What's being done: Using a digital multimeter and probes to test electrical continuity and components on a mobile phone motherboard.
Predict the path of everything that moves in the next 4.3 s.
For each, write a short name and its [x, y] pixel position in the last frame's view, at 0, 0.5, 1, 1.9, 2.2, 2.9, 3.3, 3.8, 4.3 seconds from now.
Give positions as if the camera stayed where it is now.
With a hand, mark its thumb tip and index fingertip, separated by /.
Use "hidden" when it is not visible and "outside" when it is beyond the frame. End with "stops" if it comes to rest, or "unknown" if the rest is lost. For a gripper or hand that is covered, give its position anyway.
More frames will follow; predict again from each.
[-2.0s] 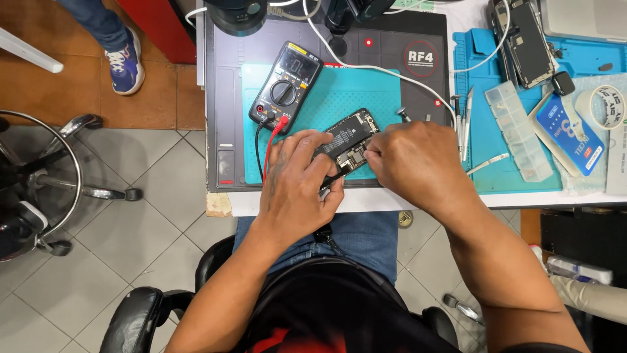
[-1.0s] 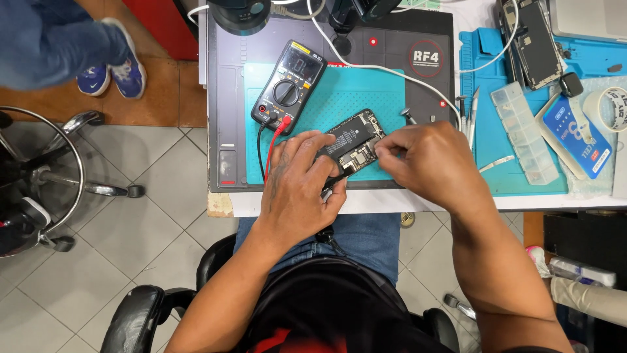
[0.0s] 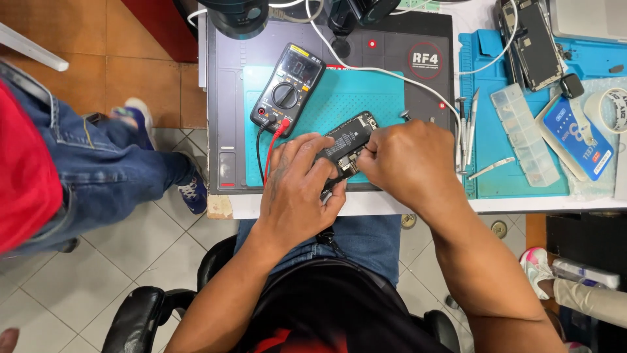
left hand: [339, 178]/[330, 179] [340, 179]/[330, 178] [340, 178]/[334, 171] [338, 178]/[336, 170] [338, 178]/[336, 171] [338, 179]/[335, 171] [339, 179]/[335, 170] [338, 179]/[335, 171] [340, 179]/[342, 163]
right hand: [378, 151]/[382, 162] [382, 149]/[383, 158] [364, 137]/[380, 151] [370, 130]/[383, 142] [363, 137]/[379, 143] [363, 137]/[385, 148] [360, 134]/[387, 146] [368, 135]/[385, 145] [368, 153]/[376, 145]

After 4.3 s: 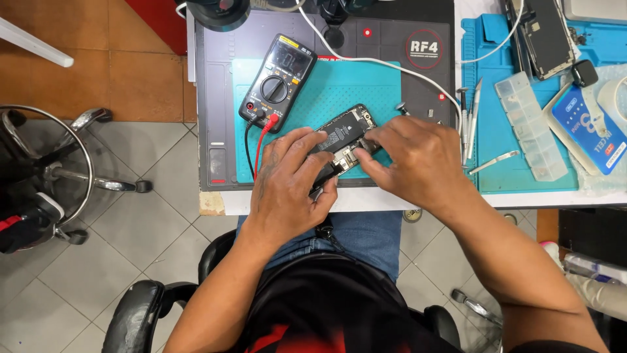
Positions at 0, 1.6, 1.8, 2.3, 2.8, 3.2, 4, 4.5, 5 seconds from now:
opened phone with exposed battery and motherboard: [334, 143] [334, 145] [335, 145] [340, 148] [350, 139] [351, 148] [351, 151] stops
worn desk drawer: hidden hidden hidden hidden hidden hidden hidden [580, 210] [562, 253]
left hand: [332, 176]/[332, 160] [333, 177]/[330, 160] [333, 176]/[332, 159] [336, 176]/[333, 159] [344, 172]/[337, 155] [343, 178]/[338, 156] [346, 178]/[341, 153] stops
right hand: [360, 148]/[369, 140] [369, 152]/[367, 145] [374, 148]/[368, 149] [451, 75]/[456, 74] outside outside outside [550, 210]/[529, 183] [564, 271]/[550, 255]

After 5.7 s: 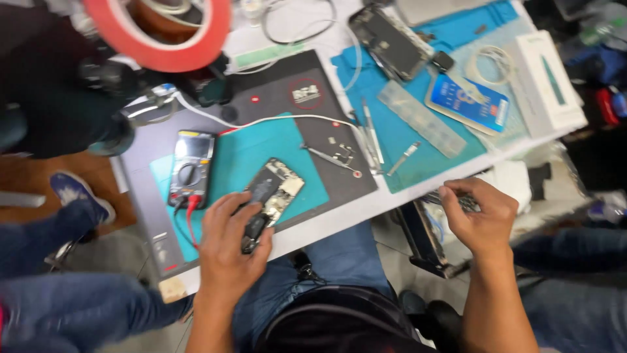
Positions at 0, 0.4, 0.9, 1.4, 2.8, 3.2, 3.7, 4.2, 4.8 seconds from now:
opened phone with exposed battery and motherboard: [268, 199] [262, 197] [265, 197] [257, 198] [255, 195] stops
worn desk drawer: [490, 218] [490, 218] [490, 218] [490, 218] [490, 218] [490, 218] [441, 180] hidden hidden
silver craft knife: [372, 131] [372, 131] [377, 134] hidden hidden hidden [384, 125] [384, 125] [387, 120]
gray precision screwdriver with black cap: [362, 139] [362, 139] [362, 139] [373, 145] [377, 141] [375, 144] [373, 128] stops
left hand: [270, 227]/[258, 207] [264, 225]/[251, 201] [267, 224]/[250, 201] [262, 223]/[247, 198] [268, 219]/[245, 196] [270, 220]/[246, 197] [275, 219]/[248, 197] [274, 208]/[249, 191] [277, 213]/[246, 194]
right hand: [447, 187]/[448, 188] [381, 140]/[379, 133] [381, 125]/[367, 124] [360, 119]/[359, 113] [364, 128]/[356, 113] [356, 121]/[347, 101] [339, 174]/[332, 169] [410, 136]/[412, 128] [399, 138]/[397, 123]

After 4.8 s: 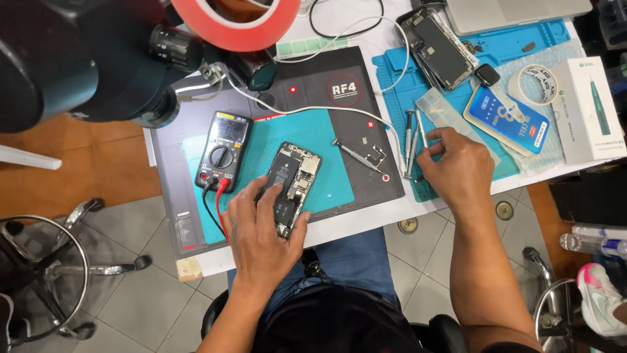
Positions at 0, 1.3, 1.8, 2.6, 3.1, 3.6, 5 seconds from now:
metal tweezers: hidden hidden hidden [393, 169] [374, 223] [348, 221] [342, 219]
left hand: [306, 210]/[278, 187] [304, 205]/[278, 184] [302, 206]/[279, 185] [301, 210]/[283, 196] [302, 212]/[285, 195] [290, 196]/[280, 177] [305, 164]/[294, 170]

